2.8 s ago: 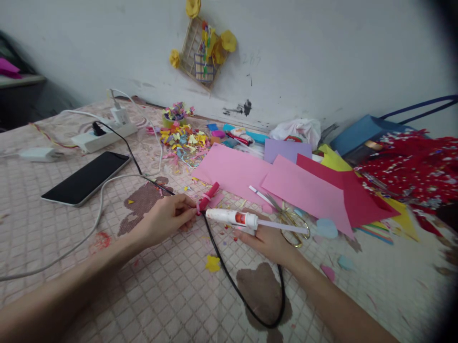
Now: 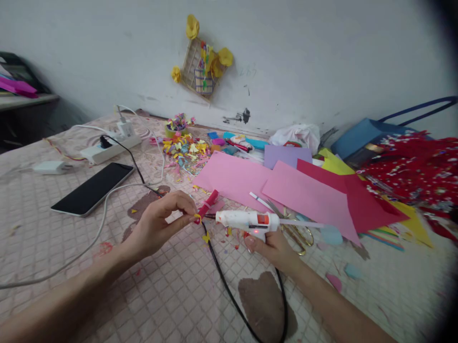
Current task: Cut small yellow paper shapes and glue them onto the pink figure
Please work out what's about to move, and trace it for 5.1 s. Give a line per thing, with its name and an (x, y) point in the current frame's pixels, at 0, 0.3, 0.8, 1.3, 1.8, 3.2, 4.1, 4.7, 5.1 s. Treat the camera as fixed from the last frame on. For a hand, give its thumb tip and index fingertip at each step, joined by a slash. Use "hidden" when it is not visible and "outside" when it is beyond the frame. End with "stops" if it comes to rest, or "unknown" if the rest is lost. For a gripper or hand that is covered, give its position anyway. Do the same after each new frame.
white hot glue gun: (250, 222) (252, 223) (250, 222) (251, 223) (250, 214) (249, 213) (250, 212) (250, 211) (252, 215)
small yellow paper shape: (206, 238) (206, 238) (206, 238) (206, 238) (206, 238) (206, 238) (203, 227) (201, 220) (199, 219)
left hand: (194, 218)/(194, 218) (192, 217)/(194, 219) (192, 217)/(195, 219) (193, 217)/(195, 219) (193, 216)/(188, 220) (196, 221)/(194, 217) (204, 240)/(210, 245) (198, 229)/(198, 234) (196, 218)/(194, 218)
right hand: (245, 238)/(247, 246) (246, 240)/(247, 249) (244, 238)/(248, 248) (244, 237)/(249, 248) (244, 229)/(250, 241) (244, 227)/(248, 240) (245, 226)/(250, 240) (245, 225)/(250, 241) (247, 230)/(251, 244)

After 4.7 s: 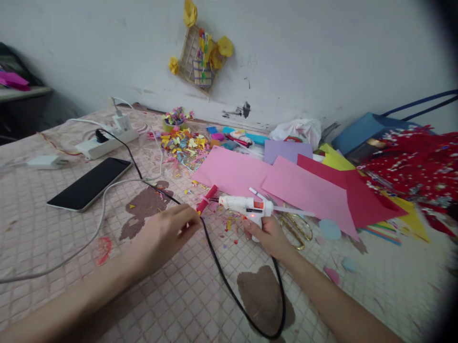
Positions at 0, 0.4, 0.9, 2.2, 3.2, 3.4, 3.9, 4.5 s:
white hot glue gun: (249, 206) (251, 210) (252, 218) (259, 202) (253, 181) stops
small yellow paper shape: (198, 214) (197, 214) (197, 215) (194, 201) (193, 215) stops
left hand: (197, 224)/(197, 229) (194, 213)/(192, 213) (191, 216)/(194, 221) (191, 205)/(188, 204) (193, 215)/(187, 221) (193, 216)/(188, 222) (194, 218)/(191, 222) (191, 215)/(190, 219)
right hand: (244, 220)/(249, 236) (245, 225)/(249, 239) (248, 233)/(246, 241) (251, 214)/(253, 227) (240, 222)/(233, 218) (217, 236)/(207, 231) (207, 233)/(195, 224) (203, 234)/(191, 223)

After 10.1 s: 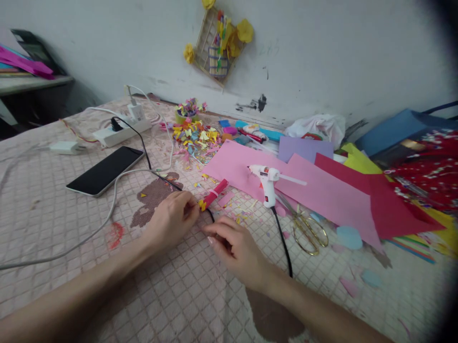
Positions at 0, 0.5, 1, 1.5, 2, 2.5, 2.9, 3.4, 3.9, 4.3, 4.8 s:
dark pink rolled paper figure: (215, 192) (215, 192) (215, 193) (214, 190) (215, 191) (215, 193) (215, 193) (222, 185) (235, 146) (233, 160) (233, 160)
small yellow paper shape: (203, 205) (202, 205) (202, 206) (202, 206) (201, 205) (201, 206) (225, 170) stops
left hand: (195, 208)/(195, 213) (196, 208)/(196, 212) (193, 209)/(194, 214) (193, 208)/(195, 213) (194, 207)/(195, 213) (195, 208)/(194, 213) (184, 209)/(185, 210) (227, 188)/(222, 176) (229, 152)/(228, 141) (234, 151)/(227, 142) (255, 216)/(255, 217)
right hand: (212, 241)/(200, 236) (217, 232)/(205, 224) (217, 225)/(218, 228) (210, 209)/(209, 212) (224, 208)/(224, 210) (284, 240)/(284, 247) (281, 235)/(279, 239) (281, 241)/(280, 246) (285, 244)/(282, 249) (284, 244)/(284, 248) (276, 210)/(258, 211)

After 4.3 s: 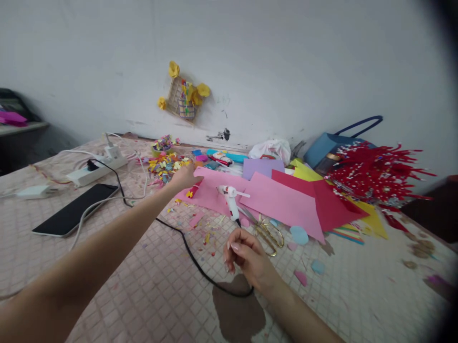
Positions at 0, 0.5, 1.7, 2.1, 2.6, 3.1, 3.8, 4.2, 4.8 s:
pink paper sheet: (283, 202) (283, 202) (283, 202) (283, 202) (283, 202) (287, 201) (289, 200) (298, 189) (283, 175)
left hand: (202, 177)/(196, 170) (212, 229)/(215, 230) (182, 211)/(176, 218) (208, 239)/(205, 247) (195, 224)/(179, 239) (197, 226)/(201, 229) (200, 233)/(203, 236) (200, 231)/(202, 234) (201, 235)/(207, 232)
right hand: (231, 246)/(233, 250) (227, 221)/(216, 224) (230, 227)/(225, 228) (212, 251)/(206, 243) (234, 227)/(241, 242) (269, 215)/(265, 202) (270, 208)/(265, 206) (321, 196)/(317, 194) (281, 189)/(274, 184)

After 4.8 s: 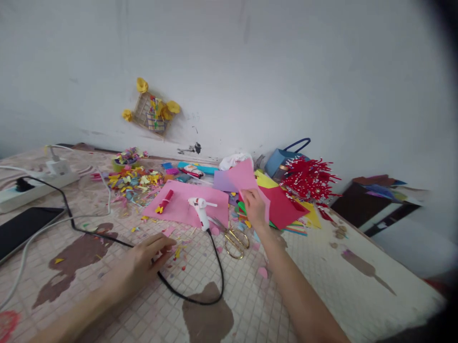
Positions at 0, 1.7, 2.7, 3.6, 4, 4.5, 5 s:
white hot glue gun: (200, 207) (200, 207) (200, 207) (200, 207) (200, 207) (194, 199) (192, 198)
pink paper sheet: (246, 185) (240, 199) stops
yellow paper sheet: (312, 215) (309, 213) hidden (274, 266) (240, 293) (238, 299) (238, 299)
left hand: (170, 250)/(177, 246) (182, 266)/(185, 265) (181, 266)/(184, 266) (175, 256)/(177, 252) (179, 272)/(192, 261) (187, 282)/(195, 284) (188, 286)/(200, 280)
right hand: (244, 196)/(239, 193) (312, 225)/(314, 221) unknown

